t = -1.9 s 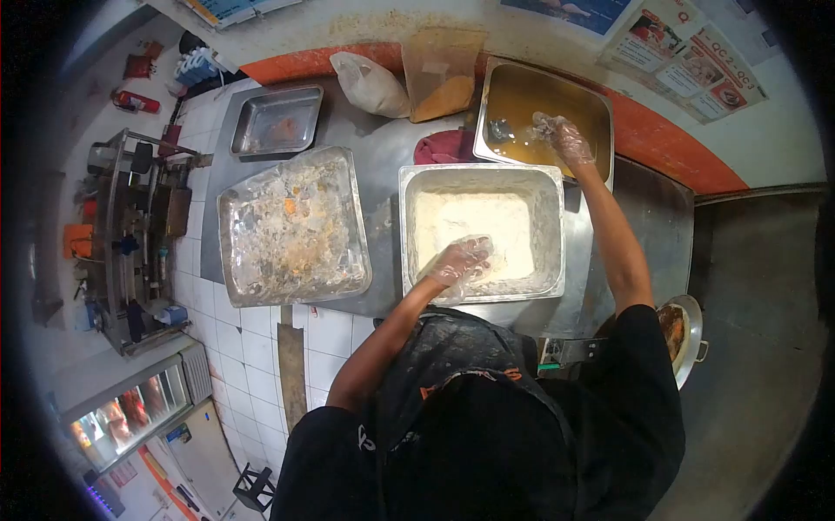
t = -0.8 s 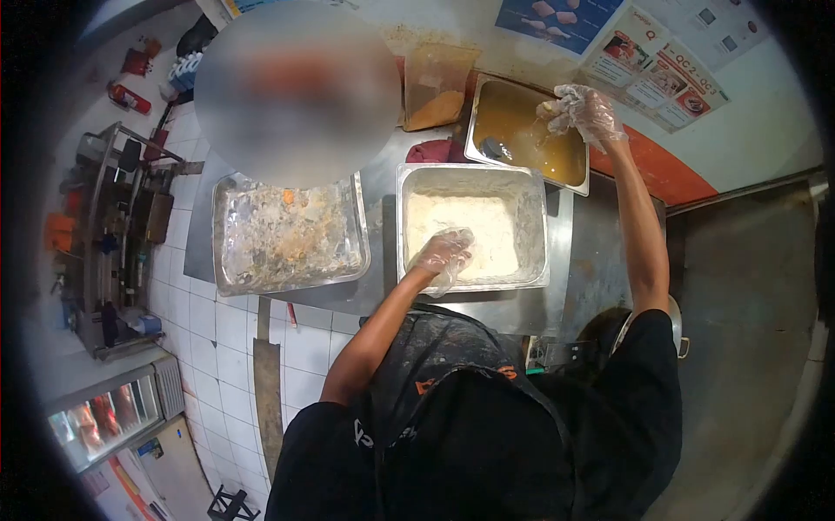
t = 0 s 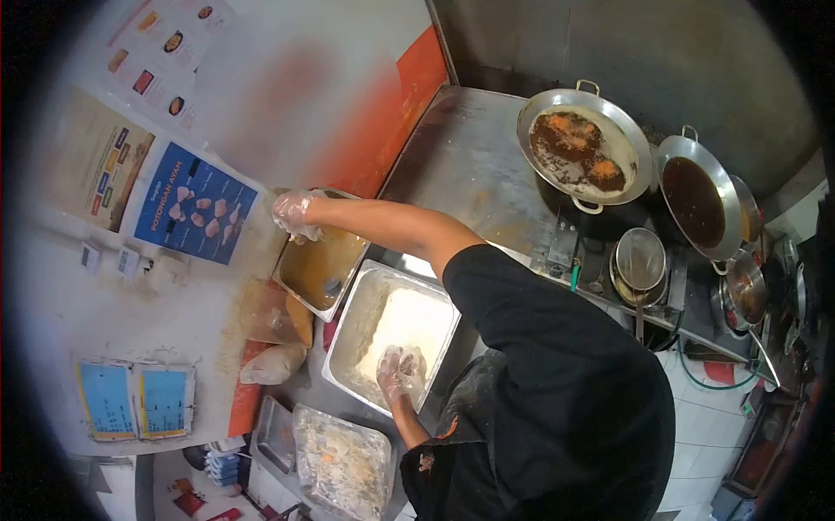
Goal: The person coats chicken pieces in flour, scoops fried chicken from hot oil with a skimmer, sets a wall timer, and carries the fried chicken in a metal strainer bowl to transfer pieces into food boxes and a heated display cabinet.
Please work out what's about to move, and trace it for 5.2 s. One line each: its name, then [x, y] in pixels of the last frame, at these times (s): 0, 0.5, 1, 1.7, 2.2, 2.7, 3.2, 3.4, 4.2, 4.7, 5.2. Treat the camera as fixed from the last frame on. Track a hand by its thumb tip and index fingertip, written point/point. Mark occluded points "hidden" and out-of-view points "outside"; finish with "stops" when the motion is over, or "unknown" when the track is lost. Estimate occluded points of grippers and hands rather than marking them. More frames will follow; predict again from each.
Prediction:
raw chicken pieces: [298, 231] [300, 229] [292, 245] [334, 332] [419, 348] [417, 355] [436, 353] [442, 355] [449, 362] [462, 362] [453, 357]
left hand: [394, 354]/[393, 348] [357, 378]/[371, 355] [348, 386]/[365, 356] [345, 396]/[344, 376] [353, 356]/[336, 350] [376, 355]/[370, 348] [402, 358]/[403, 362] [405, 366]/[406, 368] [416, 380]/[401, 367] [429, 359]/[429, 360] [427, 355]/[432, 352]
right hand: [290, 230]/[289, 232] [287, 226]/[292, 230] [279, 227]/[285, 234] [315, 315]/[318, 312] [388, 334]/[380, 327] [390, 340]/[390, 340] [442, 336]/[438, 332] [440, 340]/[437, 335] [439, 356]/[428, 359] [448, 351]/[448, 348] [448, 355]/[442, 357]

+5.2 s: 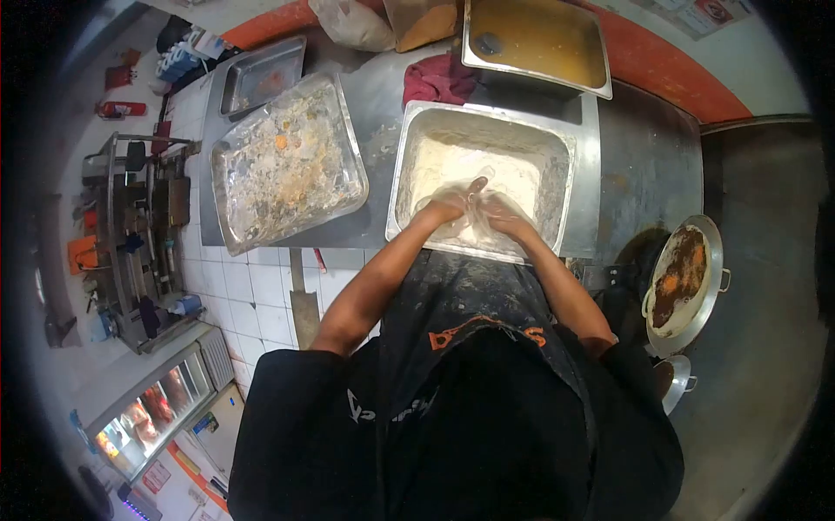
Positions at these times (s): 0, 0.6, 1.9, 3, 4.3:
raw chicken pieces: [475, 215] [469, 210] [469, 198] stops
left hand: [479, 194]/[478, 194] [460, 176]/[452, 183] [452, 169]/[450, 165] [464, 172]/[458, 173] [460, 161]/[455, 182]
right hand: [481, 213]/[473, 205] [484, 199]/[490, 201] [493, 189]/[497, 182] [483, 190]/[482, 191] [486, 195]/[486, 184]

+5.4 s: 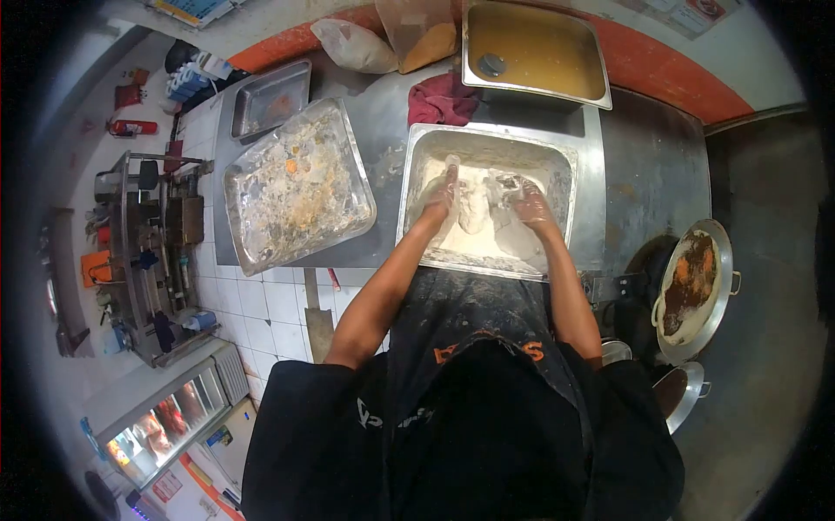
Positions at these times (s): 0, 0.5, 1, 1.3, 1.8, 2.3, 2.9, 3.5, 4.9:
raw chicken pieces: [472, 208] [480, 229] [481, 229] [482, 233] [483, 211] [483, 233] [475, 213] [481, 209] [481, 208]
left hand: [451, 168]/[462, 181] [472, 209]/[460, 217] [473, 215]/[452, 214] [473, 203]/[473, 203] [451, 178]/[437, 176] [472, 198]/[490, 209] [434, 169]/[447, 184] [465, 181]/[471, 188] [427, 171]/[455, 172]
right hand: [508, 197]/[512, 179] [501, 226]/[520, 220] [501, 220]/[526, 212] [491, 216]/[486, 216] [520, 213]/[528, 203] [502, 206]/[482, 213] [510, 188]/[500, 187] [492, 202]/[493, 197] [513, 190]/[525, 175]

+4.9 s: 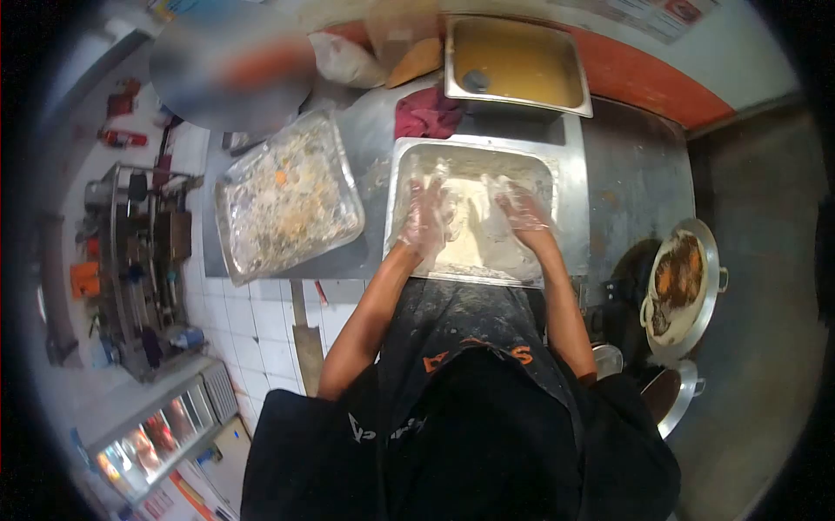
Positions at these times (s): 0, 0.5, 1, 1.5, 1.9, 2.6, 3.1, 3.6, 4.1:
wire mesh skimmer: [607, 361] [607, 361] [607, 361] [607, 361] [607, 361] [607, 361] [607, 361] [603, 376] [653, 391]
left hand: [413, 178]/[440, 181] [440, 194]/[464, 198] [420, 197]/[433, 189] [413, 190]/[431, 185] [409, 183]/[432, 167] [429, 197]/[434, 192] [487, 240]/[486, 219] [492, 237]/[494, 222] [481, 241]/[469, 219]
right hand: [496, 196]/[508, 182] [473, 228]/[483, 195] [505, 233]/[499, 231] [470, 244]/[492, 208] [406, 247]/[410, 241] [545, 181]/[552, 173] [573, 420]/[580, 421] [544, 405]/[540, 403] [571, 447]/[581, 442]

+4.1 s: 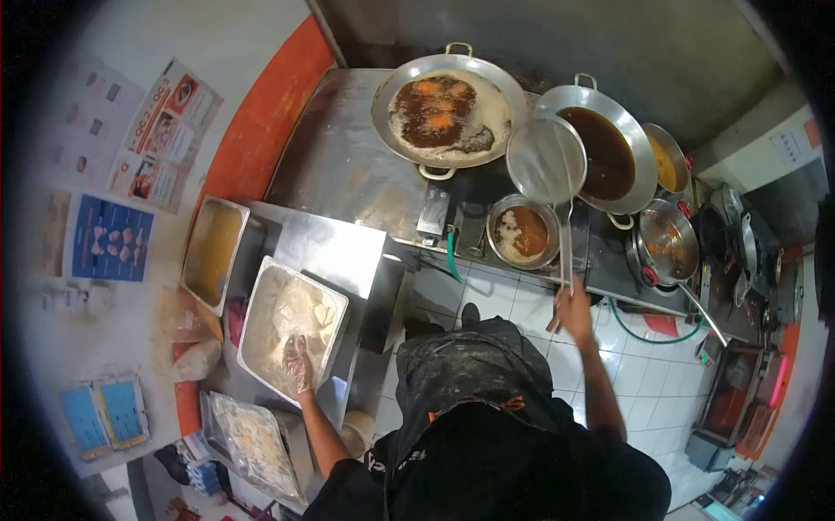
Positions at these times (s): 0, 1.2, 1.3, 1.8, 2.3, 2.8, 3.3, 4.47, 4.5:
wire mesh skimmer: [547, 159] [427, 113] [424, 114] [444, 119] [467, 117] [627, 140] [668, 241] [502, 76] [501, 77]
batch of fried chicken pieces: [436, 107] [416, 112] [413, 114] [434, 118] [460, 115] [625, 133] [666, 241] [652, 227] [652, 227]
left hand: [300, 340]/[292, 338] [297, 373]/[288, 360] [293, 371]/[289, 359] [296, 372]/[288, 361] [299, 381]/[287, 370] [290, 366]/[280, 352] [290, 366]/[279, 350] [300, 377]/[287, 360] [301, 377]/[287, 360]
right hand: [565, 292]/[567, 275] [462, 151]/[463, 154] [467, 154]/[467, 157] [487, 177]/[483, 179] [510, 179]/[511, 187] [657, 244]/[655, 253] [675, 300]/[679, 292] [553, 133]/[551, 127] [547, 128]/[545, 122]

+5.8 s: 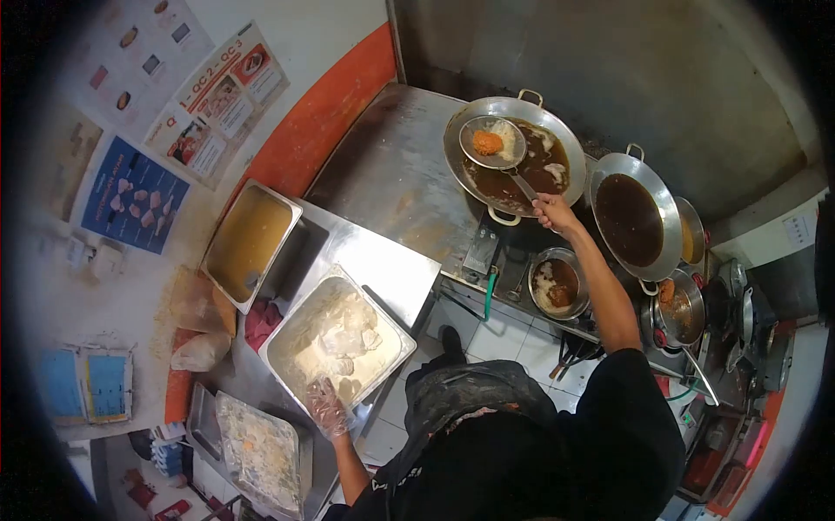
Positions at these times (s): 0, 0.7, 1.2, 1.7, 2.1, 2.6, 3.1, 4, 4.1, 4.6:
wire mesh skimmer: [493, 142] [712, 267] [706, 310] [716, 289] [628, 153] [532, 163] [481, 151] [572, 181] [595, 206] [585, 295]
single fried chicken piece: [487, 143] [692, 246] [678, 311] [678, 311] hidden hidden hidden hidden hidden hidden
left hand: [325, 389]/[319, 383] [306, 391]/[313, 370] [298, 381]/[293, 360] [310, 402]/[312, 382] [313, 394]/[307, 377] [328, 387]/[322, 383] [331, 384]/[324, 384] [313, 389]/[311, 373] [315, 389]/[320, 373] [303, 377]/[308, 362]
right hand: [536, 201]/[530, 198] [698, 327]/[695, 327] [684, 369]/[691, 359] [695, 342]/[698, 337] [646, 234]/[648, 220] [562, 214]/[564, 218] [524, 209]/[526, 194] [593, 255]/[589, 246] [609, 288]/[606, 275] [594, 382]/[598, 361]

